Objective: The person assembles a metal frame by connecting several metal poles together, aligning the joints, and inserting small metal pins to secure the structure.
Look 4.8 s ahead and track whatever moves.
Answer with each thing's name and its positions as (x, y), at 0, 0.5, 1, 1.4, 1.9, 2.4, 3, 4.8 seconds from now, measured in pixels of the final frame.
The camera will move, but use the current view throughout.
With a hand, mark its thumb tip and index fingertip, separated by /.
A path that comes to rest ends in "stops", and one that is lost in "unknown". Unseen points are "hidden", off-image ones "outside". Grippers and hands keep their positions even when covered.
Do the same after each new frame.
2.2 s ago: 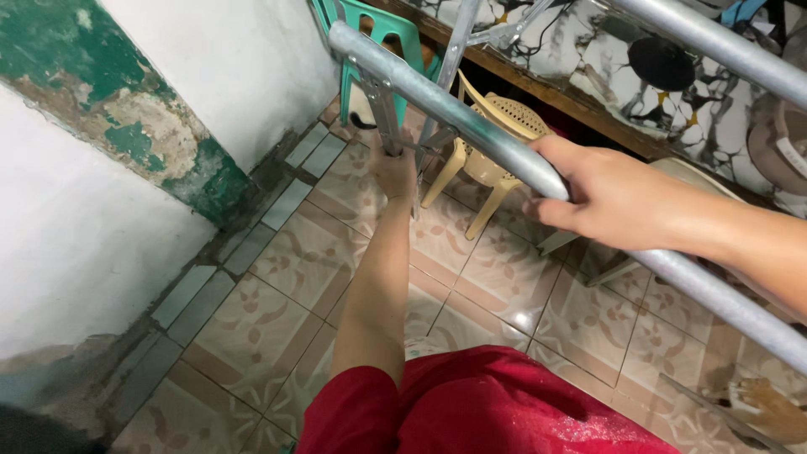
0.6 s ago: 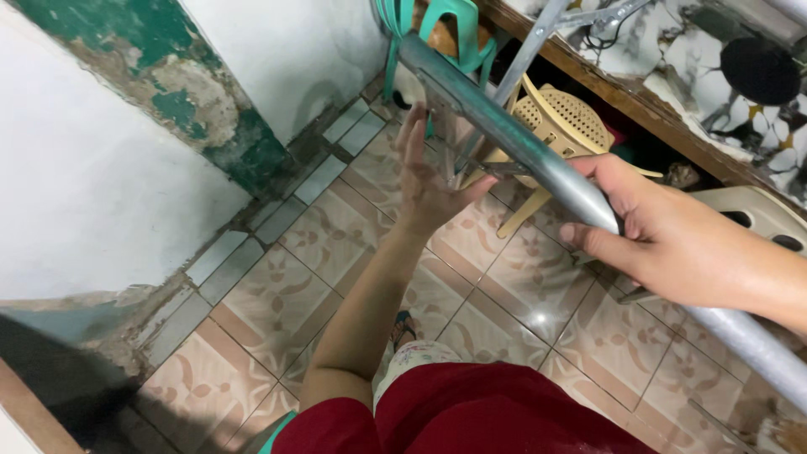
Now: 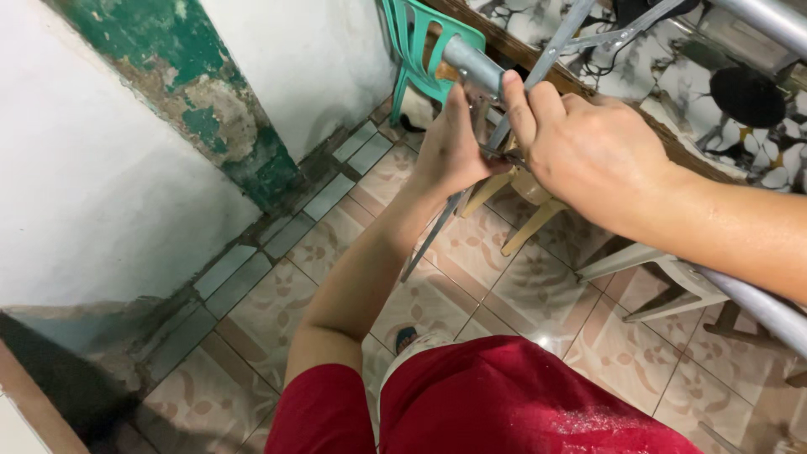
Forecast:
silver metal rack frame: (517, 113) (509, 110) (507, 107) (508, 106) (503, 110) (506, 110) (555, 146) (547, 181)
left hand: (517, 162)/(466, 77) (507, 158)/(459, 73) (512, 149)/(466, 69) (513, 147)/(469, 68) (509, 152)/(462, 69) (508, 150)/(461, 62) (476, 193)/(455, 150) (444, 152)/(438, 144)
right hand: (561, 142)/(515, 70) (568, 131)/(518, 66) (564, 122)/(512, 64) (576, 124)/(519, 59) (561, 128)/(511, 69) (566, 125)/(517, 62) (580, 218)/(591, 122) unknown

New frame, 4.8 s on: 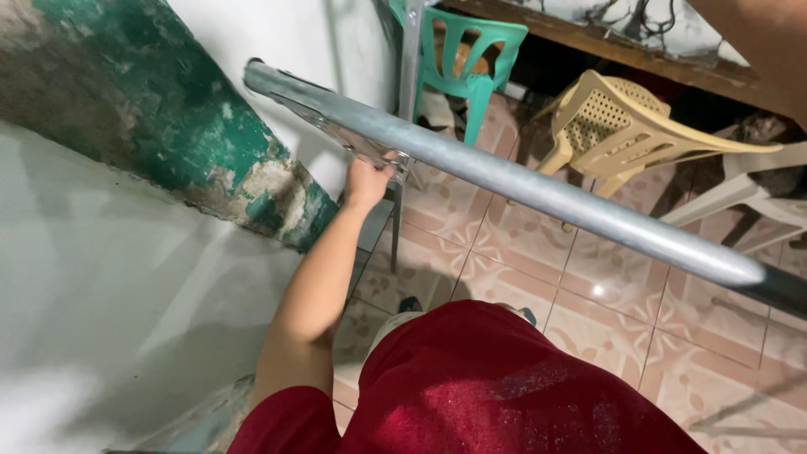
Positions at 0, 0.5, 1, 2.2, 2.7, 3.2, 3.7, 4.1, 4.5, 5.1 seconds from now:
silver metal rack frame: (504, 177) (488, 178) (520, 211) (502, 267) (489, 285) (487, 276) (435, 260) (442, 273) (508, 318) (545, 303)
left hand: (397, 165)/(390, 157) (370, 152)/(367, 141) (335, 153)/(302, 116) (444, 185)/(420, 200) (424, 201)/(402, 215) (284, 176)/(245, 135) (317, 183)/(342, 181) (371, 181)/(369, 203) (457, 227)/(444, 246) (467, 225)/(456, 243)

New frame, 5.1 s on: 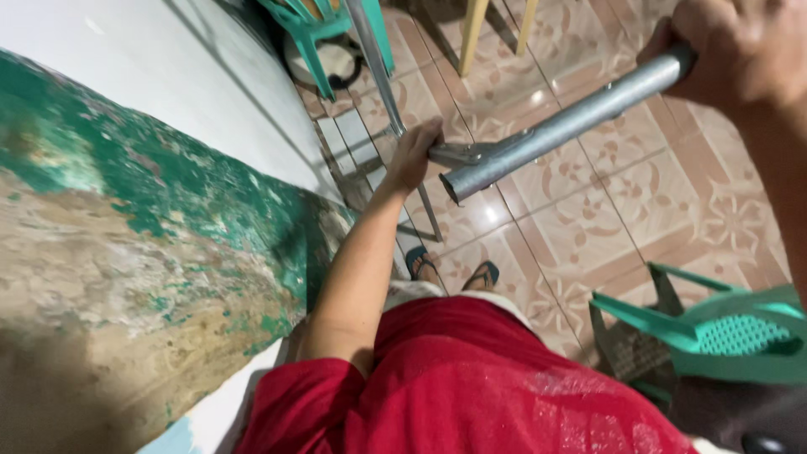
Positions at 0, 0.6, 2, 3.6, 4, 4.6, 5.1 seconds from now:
silver metal rack frame: (542, 139) (532, 142) (542, 143) (663, 142) (668, 137) (724, 127) outside
left hand: (433, 119)/(435, 145) (398, 143)/(410, 161) (379, 156)/(389, 163) outside unknown
right hand: (665, 42)/(691, 52) (615, 72)/(636, 72) (583, 143)/(605, 88) (784, 113)/outside (796, 99)/outside (799, 142)/outside outside

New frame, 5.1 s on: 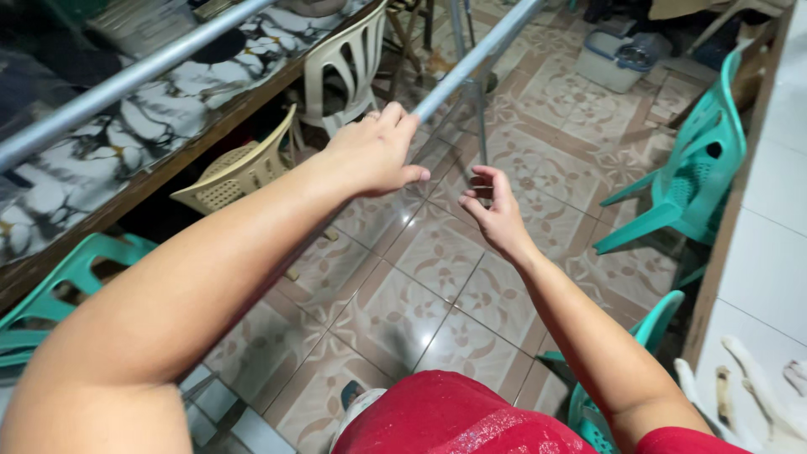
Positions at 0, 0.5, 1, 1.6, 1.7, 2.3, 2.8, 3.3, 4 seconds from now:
silver metal rack frame: (422, 111) (458, 60) (436, 136) (466, 132) (466, 147) (482, 186) (489, 217) (494, 227) (490, 229)
left hand: (426, 180)/(408, 127) (473, 106)/(452, 51) (534, 51)/(502, 28) (552, 16)/(525, 17) (548, 21)/(521, 28) (547, 39)/(519, 50) (541, 85)/(527, 91) (538, 107)/(533, 101) (537, 88)/(526, 88)
right hand: (462, 199)/(475, 169) (477, 167)/(489, 148) (494, 98)/(505, 90) (482, 82)/(480, 77) (471, 92)/(474, 94) (477, 107)/(480, 101) (492, 111)/(494, 102) (499, 100)/(500, 95) (489, 97)/(494, 102)

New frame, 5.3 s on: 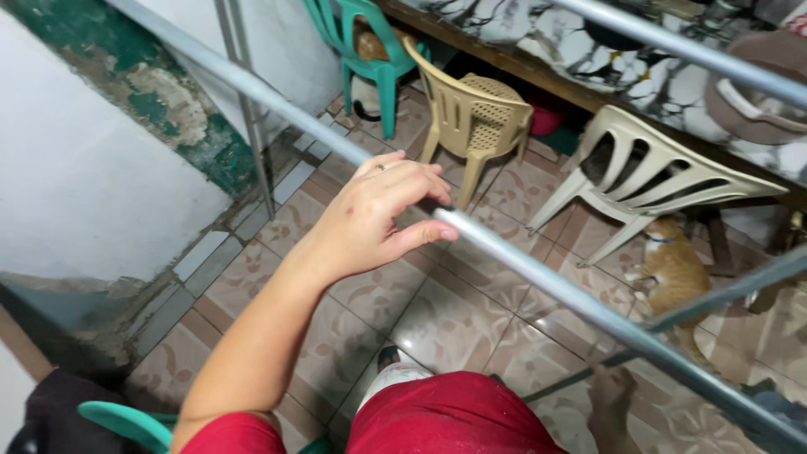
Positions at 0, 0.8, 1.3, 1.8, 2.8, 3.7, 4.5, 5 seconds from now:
silver metal rack frame: (473, 233) (404, 116) (351, 133) (333, 157) (285, 228) (285, 218) (268, 221) (278, 217)
left hand: (448, 241)/(435, 208) (207, 175)/(199, 160) (203, 44)/(187, 18) (205, 104)/(208, 85) (159, 103)/(162, 119) (136, 80)/(157, 94) (128, 86)/(142, 88) (145, 85)/(152, 84)
right hand: (586, 353)/(607, 347) (320, 184)/(320, 168) (293, 147)/(296, 135) (253, 144)/(261, 121) (272, 155)/(277, 160) (262, 151)/(270, 145) (244, 142)/(264, 139) (247, 135)/(267, 132)

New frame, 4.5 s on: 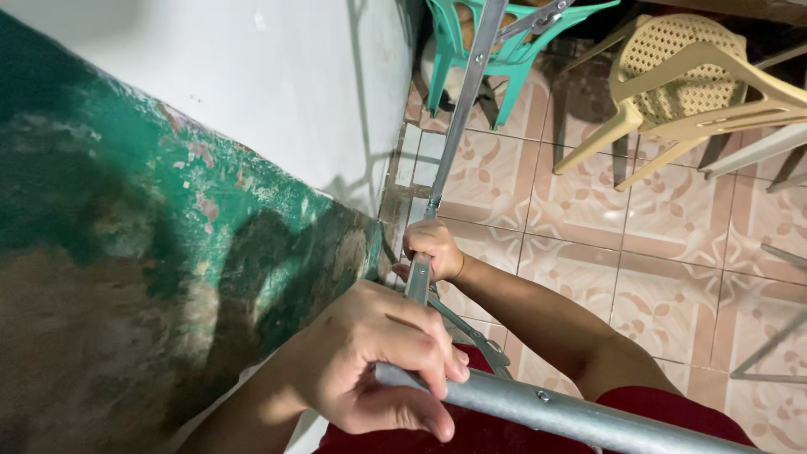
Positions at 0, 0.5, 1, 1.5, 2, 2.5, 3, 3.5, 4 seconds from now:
silver metal rack frame: (517, 401) (522, 388) (532, 361) (540, 319) (527, 292) (527, 292) (527, 292) outside outside
left hand: (445, 441)/(425, 398) (464, 419)/(446, 390) (488, 408)/(471, 383) (467, 357)/(460, 340) outside outside outside outside outside
right hand: (396, 266)/(419, 255) (397, 256)/(422, 244) (403, 242)/(425, 236) (418, 231)/(420, 205) (541, 300)/(536, 275) (705, 404)/(720, 389) outside outside outside

